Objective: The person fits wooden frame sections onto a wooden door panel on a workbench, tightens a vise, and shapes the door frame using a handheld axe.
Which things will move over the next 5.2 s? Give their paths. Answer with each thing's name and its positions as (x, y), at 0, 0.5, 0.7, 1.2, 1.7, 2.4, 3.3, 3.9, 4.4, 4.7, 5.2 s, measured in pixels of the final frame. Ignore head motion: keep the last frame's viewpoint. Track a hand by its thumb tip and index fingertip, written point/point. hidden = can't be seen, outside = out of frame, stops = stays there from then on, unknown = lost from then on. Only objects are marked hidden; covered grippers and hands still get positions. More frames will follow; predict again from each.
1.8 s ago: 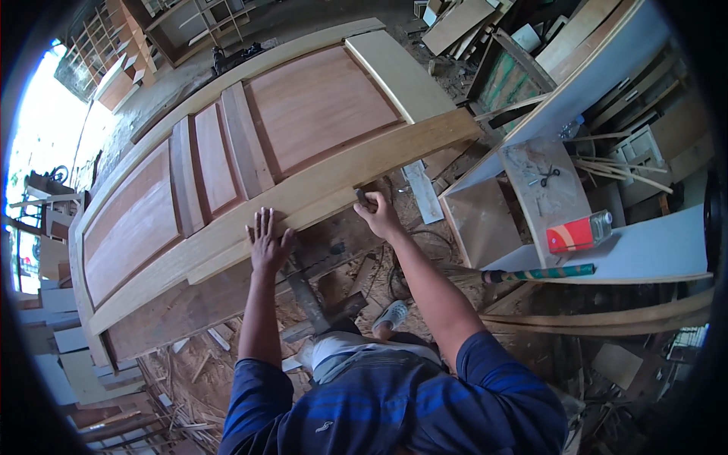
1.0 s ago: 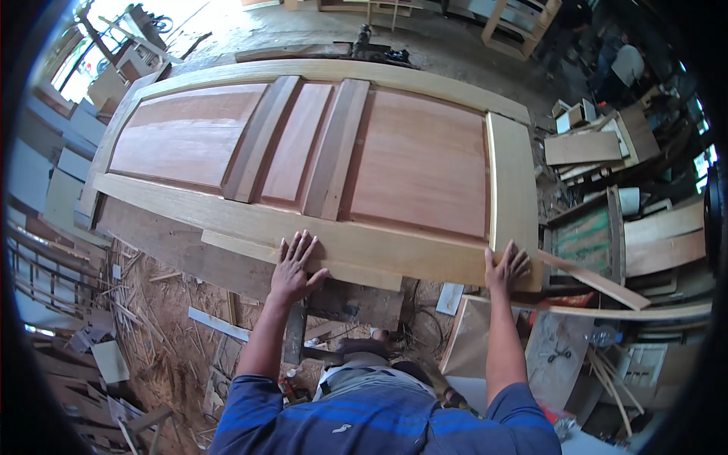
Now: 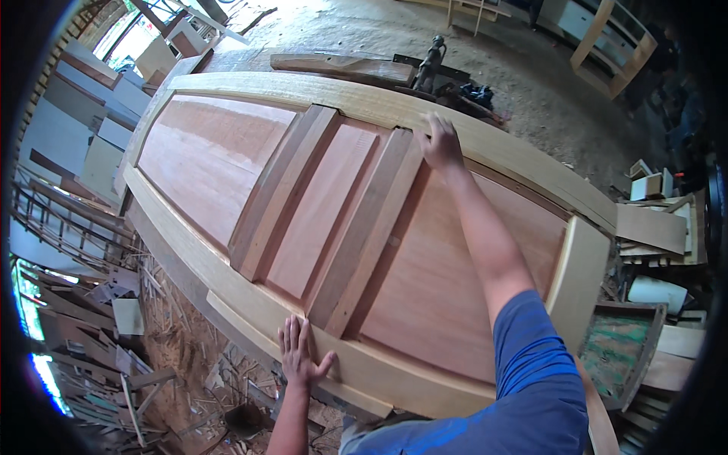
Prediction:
wooden panel door: (347, 222) (347, 222) (347, 222) (347, 222) (347, 222) (347, 222) (347, 222) (360, 202) (357, 208) (353, 214) (348, 206)
thick brown wooden block: (341, 67) (342, 67) (340, 68) (371, 76) (393, 77) stops
metal bar clamp: (430, 63) (430, 63) (430, 63) (430, 63) (430, 63) (430, 63) (291, 382) (291, 383) (256, 356) (251, 350) (249, 350)
right hand: (417, 130)/(426, 117) (401, 82)/(413, 61) (393, 76)/(397, 57) (434, 100)/(439, 75) (469, 104)/(479, 77) (384, 328)/(387, 297) (421, 394)/(424, 366) (561, 363)/(562, 361) stops

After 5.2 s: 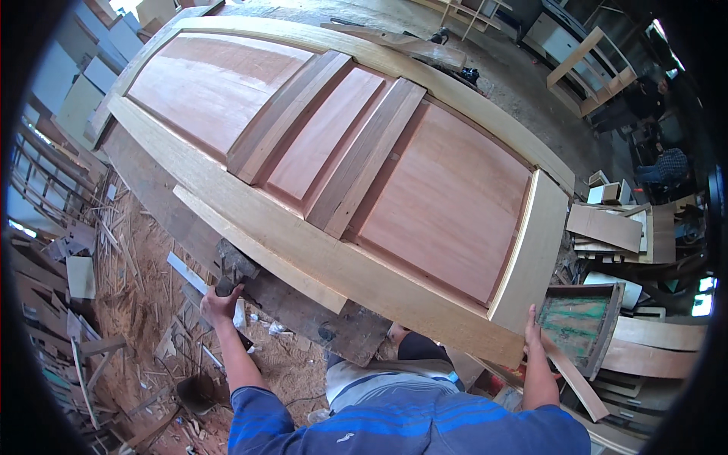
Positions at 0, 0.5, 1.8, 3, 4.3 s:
wooden panel door: (347, 142) (350, 150) (323, 142) (299, 130) (299, 130)
metal bar clamp: (231, 273) (220, 264) (448, 57) stops
short axe with heavy metal head: hidden hidden (395, 40) (395, 40) (376, 37)
short pale wood offcut: hidden hidden hidden (420, 36) (384, 42)
left hand: (242, 285)/(220, 291) (229, 281)/(205, 276) (320, 278)/(287, 311) (450, 209)/(427, 202) (486, 90)/(468, 90)
right hand: (534, 307)/(532, 314) (528, 304)/(520, 308) (493, 270)/(476, 270) (487, 126)/(484, 125) (401, 74)/(379, 52)

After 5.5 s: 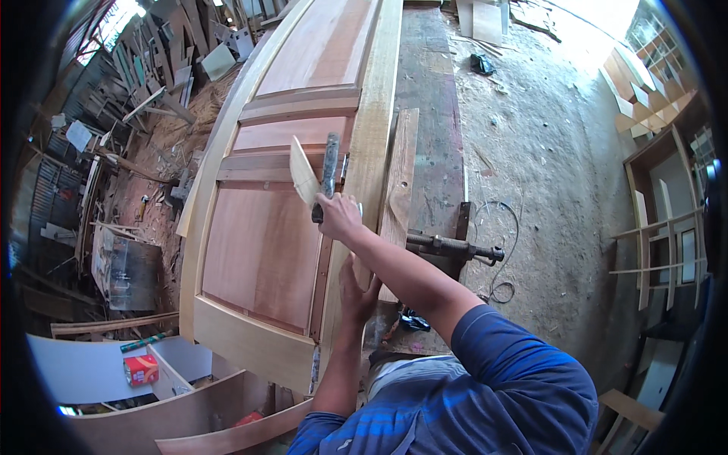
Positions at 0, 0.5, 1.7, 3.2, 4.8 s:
thick brown wooden block: (398, 199) (399, 200) (399, 165) (394, 180) (394, 180)
metal bar clamp: (449, 247) (448, 248) (453, 190) (441, 203) (441, 203)
left hand: (379, 276)/(352, 256) (396, 275)/(373, 238) (411, 246)/(376, 221) (364, 335)/(345, 316) (186, 222)/(186, 217)
right hand: (328, 222)/(323, 202) (492, 238)/(501, 232) (498, 172)/(495, 182) (372, 237)/(383, 202) (182, 236)/(184, 211)

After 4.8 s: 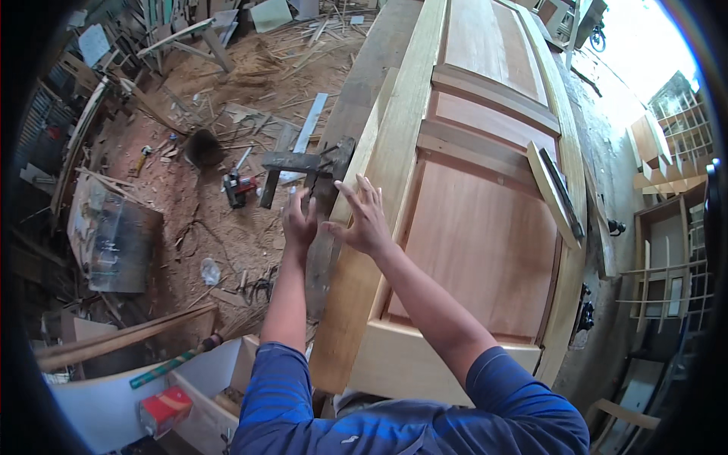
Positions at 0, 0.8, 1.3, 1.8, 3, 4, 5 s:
wooden panel door: (483, 142) (483, 142) (483, 142) (483, 142) (505, 146) (482, 150) (480, 176)
long pale wood strip: (366, 142) (367, 134) (370, 127) (373, 114) (356, 133) stops
metal bar clamp: (307, 163) (331, 147) (334, 130) (611, 232) stops
left hand: (313, 199)/(307, 191) (327, 132)/(321, 140) (333, 117)/(325, 124) (342, 155)/(339, 147) (335, 339)/(298, 352) (296, 322)/(294, 335) (283, 358)/(289, 362)
right hand: (328, 225)/(343, 184) (338, 215)/(341, 210) (335, 212)/(337, 204) (327, 207)/(329, 182) (569, 326)/(569, 320) (550, 366)/(538, 369) (544, 388)/(528, 394)

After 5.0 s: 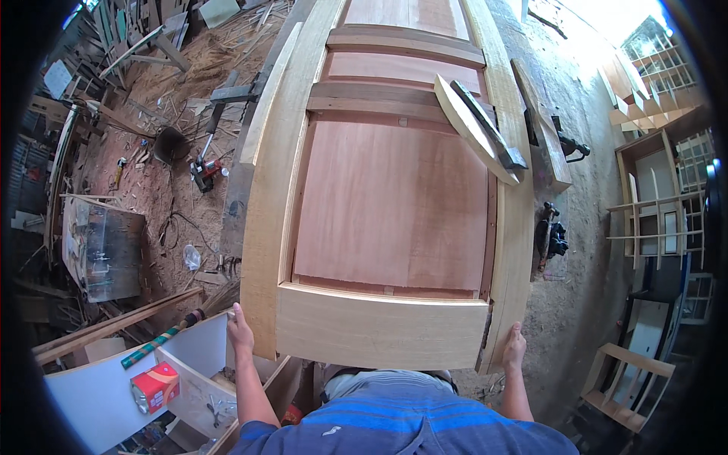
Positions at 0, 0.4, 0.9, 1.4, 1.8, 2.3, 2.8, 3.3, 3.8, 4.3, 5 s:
wooden panel door: (398, 102) (397, 104) (402, 109) (396, 121) (394, 122) (394, 118) (394, 118) (394, 118) (383, 110) (386, 114) (392, 119)
left hand: (235, 305)/(247, 313) (237, 304)/(246, 313) (232, 298)/(237, 305) (229, 312)/(235, 320) (235, 317)/(240, 323) (259, 255)/(239, 242) (255, 152)/(240, 147) (255, 150)/(243, 157) (262, 147)/(249, 162) (265, 147)/(252, 159) (259, 148)/(245, 156)
right hand: (520, 324)/(506, 334) (518, 324)/(504, 335) (514, 326)/(504, 329) (502, 340)/(491, 348) (510, 339)/(500, 347) (503, 292)/(529, 281) (488, 198)/(515, 177) (487, 198)/(514, 179) (501, 215)/(529, 198) (522, 320)/(512, 332) (513, 322)/(504, 341)

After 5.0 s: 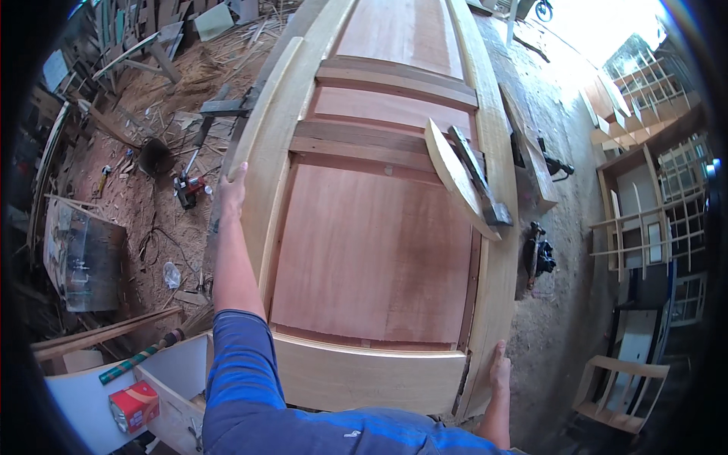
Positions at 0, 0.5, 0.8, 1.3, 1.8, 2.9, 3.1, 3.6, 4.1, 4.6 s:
thick brown wooden block: (528, 148) (528, 148) (528, 148) (528, 148) (528, 148) (527, 140) (518, 139) (513, 136) stops
metal bar clamp: (555, 166) (555, 166) (555, 166) (555, 166) (555, 166) (506, 178) (516, 175) (531, 168) (545, 164) (528, 165)
left hand: (246, 165)/(231, 173) (240, 166)/(210, 173) (267, 187)/(244, 171) (497, 288)/(481, 259) (501, 289)/(483, 262) (536, 206)/(520, 200) (534, 210)/(517, 204) (513, 200)/(499, 187) (510, 179)/(487, 172) (511, 180)/(491, 177)
right hand: (502, 342)/(493, 361) (500, 334)/(492, 346) (500, 296)/(508, 296) (494, 293)/(496, 278) (552, 205)/(542, 197) (532, 169)/(526, 179) (541, 144)/(536, 145) (564, 182)/(551, 202) (588, 145)/(575, 143) (513, 168)/(509, 154)

